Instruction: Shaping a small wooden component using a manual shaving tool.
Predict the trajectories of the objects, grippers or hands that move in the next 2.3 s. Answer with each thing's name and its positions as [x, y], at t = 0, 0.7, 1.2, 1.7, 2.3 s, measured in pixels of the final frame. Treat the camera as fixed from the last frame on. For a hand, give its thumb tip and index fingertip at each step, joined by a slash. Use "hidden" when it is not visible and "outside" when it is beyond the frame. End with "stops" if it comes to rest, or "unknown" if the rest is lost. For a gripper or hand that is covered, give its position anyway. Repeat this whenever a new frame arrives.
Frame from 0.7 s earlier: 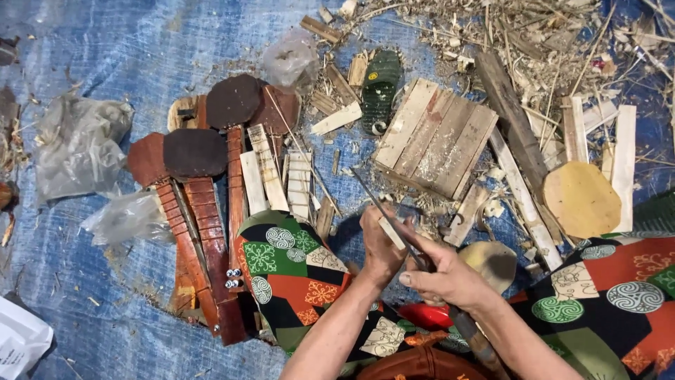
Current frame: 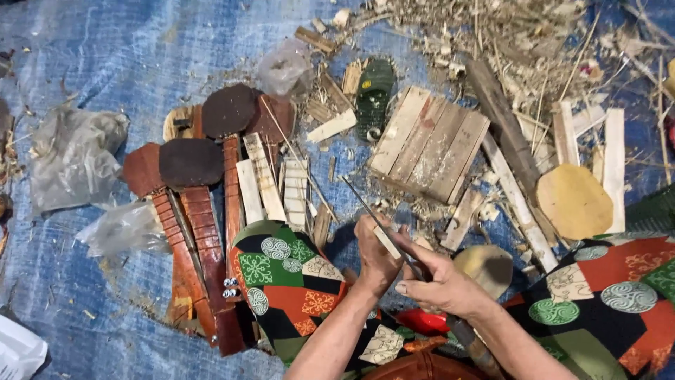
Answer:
right hand: [402, 286]/[392, 227] [403, 286]/[394, 244] [401, 282]/[393, 239] stops

